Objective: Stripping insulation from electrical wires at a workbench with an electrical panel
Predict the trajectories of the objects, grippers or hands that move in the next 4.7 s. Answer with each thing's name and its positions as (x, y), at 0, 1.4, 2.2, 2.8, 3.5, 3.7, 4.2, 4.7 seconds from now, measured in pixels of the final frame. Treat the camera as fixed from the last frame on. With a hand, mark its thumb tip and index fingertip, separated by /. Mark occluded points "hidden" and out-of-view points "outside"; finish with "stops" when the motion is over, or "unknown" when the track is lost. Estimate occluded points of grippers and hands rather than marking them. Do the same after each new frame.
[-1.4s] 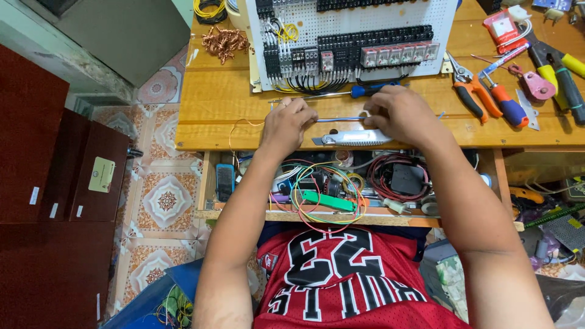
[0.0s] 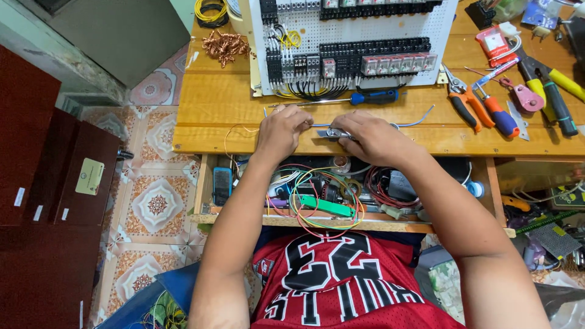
silver utility knife: (346, 134) (333, 132) stops
thin blue wire: (327, 125) (315, 125) (314, 125) (315, 125) (317, 124) stops
right hand: (339, 141)/(331, 127) (331, 130)/(322, 127) (333, 134)/(325, 131) stops

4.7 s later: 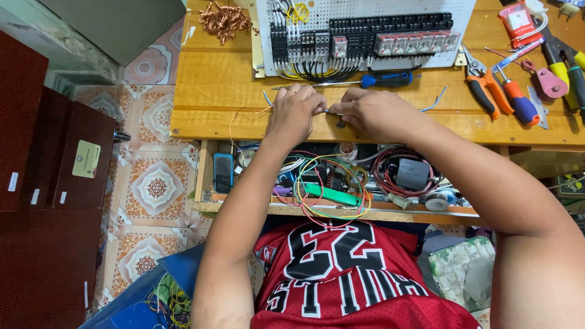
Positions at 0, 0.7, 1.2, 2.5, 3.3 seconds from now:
silver utility knife: (342, 121) (345, 121) (357, 123) (379, 132) (379, 132)
thin blue wire: (327, 111) (329, 111) (336, 107) (356, 109) (347, 97)
left hand: (322, 107)/(318, 111) (321, 106)/(320, 111) (323, 105)/(322, 102) (347, 121)/(351, 119) (332, 102)/(335, 93)
right hand: (344, 119)/(340, 116) (351, 123)/(339, 114) (354, 124)/(343, 110) (360, 102)/(362, 101) (342, 135)/(340, 103)

